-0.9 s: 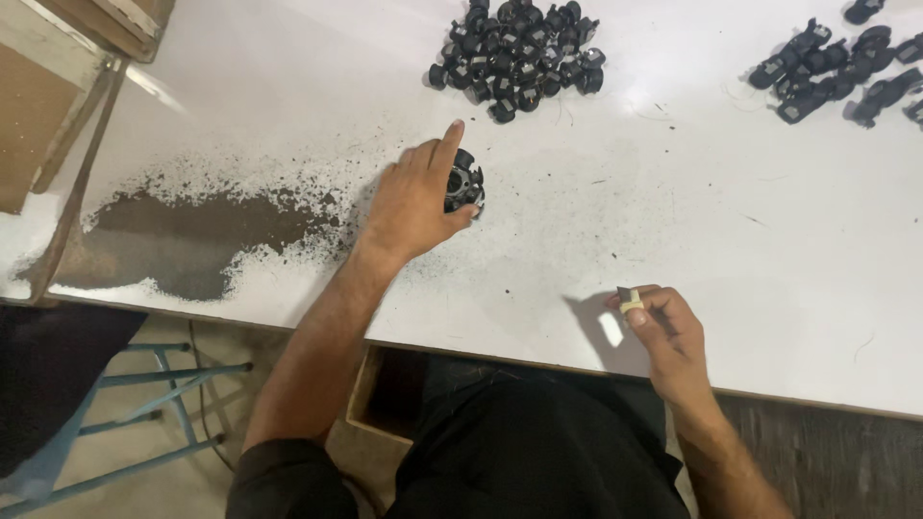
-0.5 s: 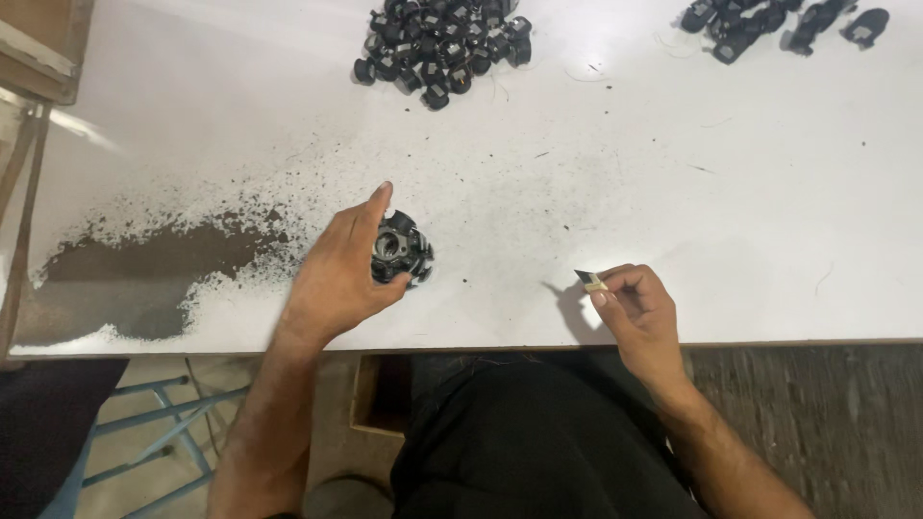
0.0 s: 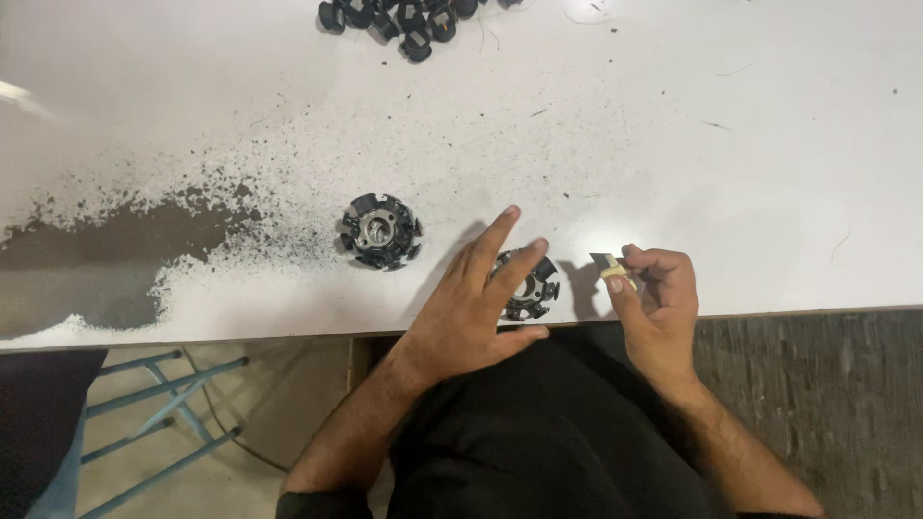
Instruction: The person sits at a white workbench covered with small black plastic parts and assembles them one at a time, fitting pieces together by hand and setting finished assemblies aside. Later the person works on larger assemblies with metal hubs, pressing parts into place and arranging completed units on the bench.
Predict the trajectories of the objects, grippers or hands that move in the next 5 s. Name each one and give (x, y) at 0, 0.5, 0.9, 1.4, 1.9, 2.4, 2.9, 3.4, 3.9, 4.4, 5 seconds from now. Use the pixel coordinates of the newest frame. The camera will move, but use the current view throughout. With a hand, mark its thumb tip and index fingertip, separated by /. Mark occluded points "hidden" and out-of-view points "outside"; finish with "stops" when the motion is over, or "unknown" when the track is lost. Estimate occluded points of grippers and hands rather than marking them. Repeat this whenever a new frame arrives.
small blade with yellow taped grip: (610, 268) (560, 294) (557, 298) (560, 300) (556, 295) (561, 291) (543, 297) (549, 302) (552, 299) (581, 280) (619, 255)
black stator with metal hub: (524, 284) (526, 285) (526, 286) (525, 284) (520, 284) (520, 286) (523, 290) (527, 290) (532, 292) (545, 283) (650, 207)
black stator with metal hub: (379, 231) (379, 231) (379, 231) (379, 231) (379, 231) (379, 231) (379, 231) (379, 231) (379, 231) (379, 231) (506, 288)
left hand: (541, 335)/(546, 252) (525, 288)/(521, 275) (531, 294)/(528, 281) (526, 284)/(518, 280) (517, 277)/(505, 271) (506, 272)/(506, 259) (510, 286)/(511, 268) (514, 284)/(512, 269) (515, 292)/(515, 276) (508, 281)/(492, 258) (515, 321)/(517, 234)
right hand: (614, 281)/(634, 260) (555, 298)/(561, 287) (550, 296)/(554, 283) (550, 298)/(554, 286) (550, 296)/(553, 281) (552, 288)/(558, 276) (540, 303)/(545, 292) (547, 304)/(552, 298) (549, 302)/(555, 296) (557, 287)/(561, 279) (623, 266)/(641, 257)

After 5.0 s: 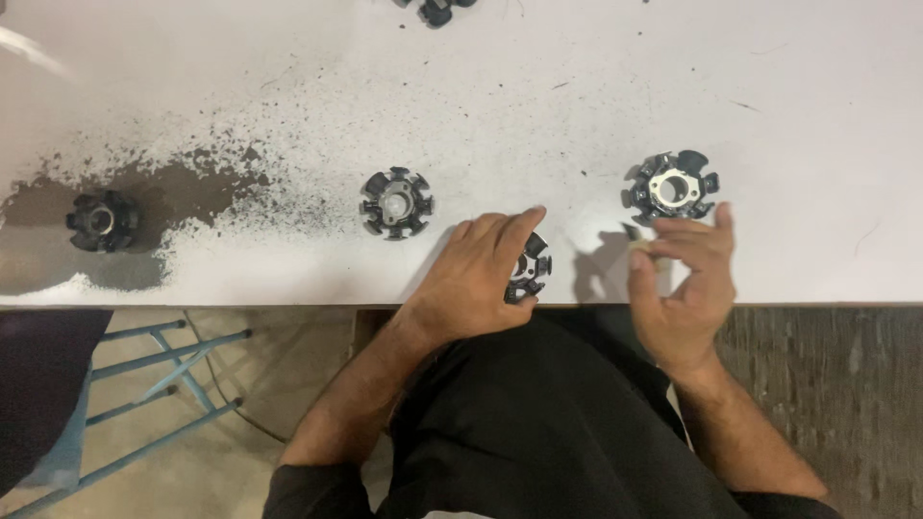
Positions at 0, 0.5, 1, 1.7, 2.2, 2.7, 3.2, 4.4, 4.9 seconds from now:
small blade with yellow taped grip: (636, 239) (599, 255) (565, 270) (558, 278) (557, 277) (562, 278) (571, 264) hidden hidden
left hand: (523, 302)/(531, 212) (525, 273)/(509, 272) (541, 281)/(537, 250) (535, 276)/(531, 262) (528, 263)/(520, 260) (521, 253)/(507, 242) (524, 256)/(517, 243) (524, 253)/(526, 238) (527, 260)/(532, 247)
right hand: (639, 250)/(659, 242) (559, 262)/(568, 251) (560, 274)/(572, 264) (551, 278)/(555, 265) (552, 279)/(555, 267) (556, 277)/(558, 264) (562, 261)/(568, 249) (557, 256)/(563, 243) (556, 255)/(562, 242)

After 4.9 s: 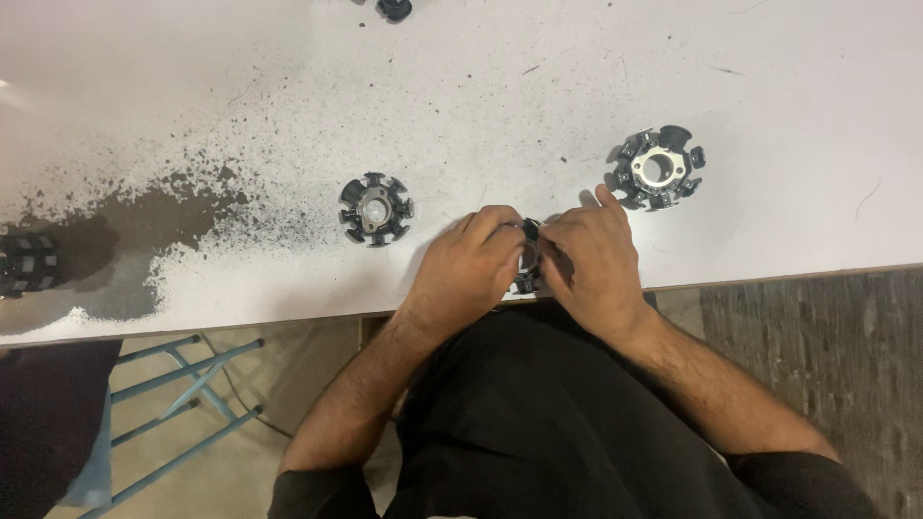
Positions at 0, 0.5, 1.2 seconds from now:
left hand: (514, 253)/(516, 239) (507, 253)/(507, 238) (500, 261)/(497, 245)
right hand: (543, 244)/(546, 231) (543, 271)/(545, 259) (556, 265)/(553, 254)

